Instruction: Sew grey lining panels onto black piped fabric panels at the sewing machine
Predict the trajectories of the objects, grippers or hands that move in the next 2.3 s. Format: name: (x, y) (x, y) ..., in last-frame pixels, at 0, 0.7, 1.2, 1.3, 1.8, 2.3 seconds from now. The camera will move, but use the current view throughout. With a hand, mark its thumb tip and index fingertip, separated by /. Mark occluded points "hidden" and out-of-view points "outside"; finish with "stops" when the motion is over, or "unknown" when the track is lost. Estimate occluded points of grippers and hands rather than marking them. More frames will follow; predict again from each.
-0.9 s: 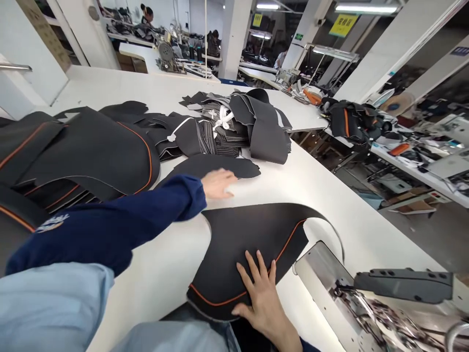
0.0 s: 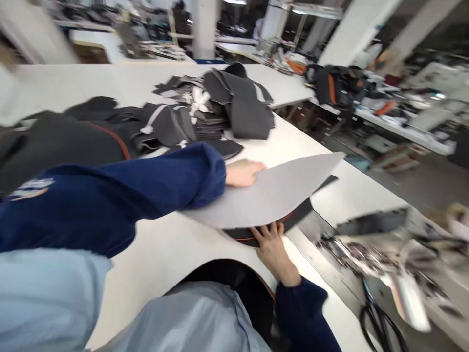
black fabric panel with orange piping: (282, 222) (279, 206) (284, 209) (285, 208) (290, 213) (295, 213)
grey lining panel with black reverse: (264, 194) (242, 256) (253, 255) (254, 253) (263, 258) (268, 258)
left hand: (248, 178)/(263, 172) (292, 237)/(301, 229) (301, 241)/(308, 238) (301, 241)/(308, 238) (309, 247)/(316, 243) (314, 250)/(322, 248)
right hand: (261, 242)/(250, 228) (257, 259)/(254, 258) (259, 261)/(255, 261) (260, 261)/(256, 260) (267, 264)/(262, 262) (270, 265)/(264, 260)

